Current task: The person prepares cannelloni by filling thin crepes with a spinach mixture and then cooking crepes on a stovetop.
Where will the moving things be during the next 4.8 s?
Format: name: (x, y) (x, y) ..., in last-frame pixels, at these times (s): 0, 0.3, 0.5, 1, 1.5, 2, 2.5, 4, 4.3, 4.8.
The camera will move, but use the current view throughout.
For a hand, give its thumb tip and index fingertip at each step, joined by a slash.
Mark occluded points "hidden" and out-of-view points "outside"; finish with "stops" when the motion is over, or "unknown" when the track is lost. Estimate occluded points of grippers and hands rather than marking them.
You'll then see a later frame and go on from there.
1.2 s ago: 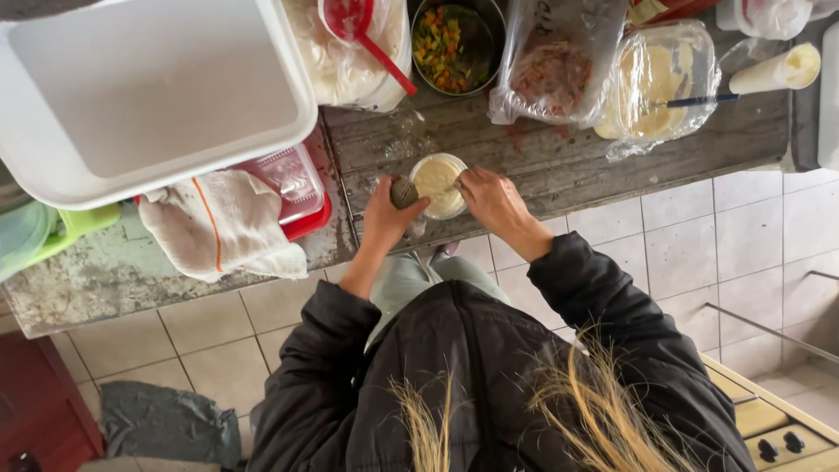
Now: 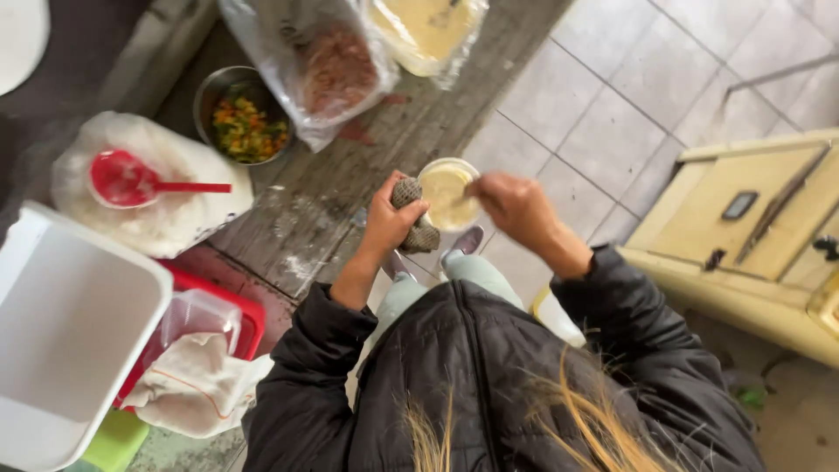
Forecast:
small plastic cup of batter: (448, 194) (562, 168) (630, 145) (793, 59) outside outside outside outside outside outside
metal spoon: (464, 198) (601, 151) (677, 134) outside outside outside outside outside outside outside
gray knitted cloth: (413, 215) (518, 184) (586, 154) (752, 47) outside outside outside outside outside outside
left hand: (424, 201)/(415, 190) (534, 172)/(525, 156) (605, 145)/(598, 128) (774, 44)/(772, 27) outside outside outside outside outside outside
right hand: (480, 185)/(477, 182) (612, 156)/(611, 152) (695, 134)/(697, 130) outside outside outside outside outside outside outside

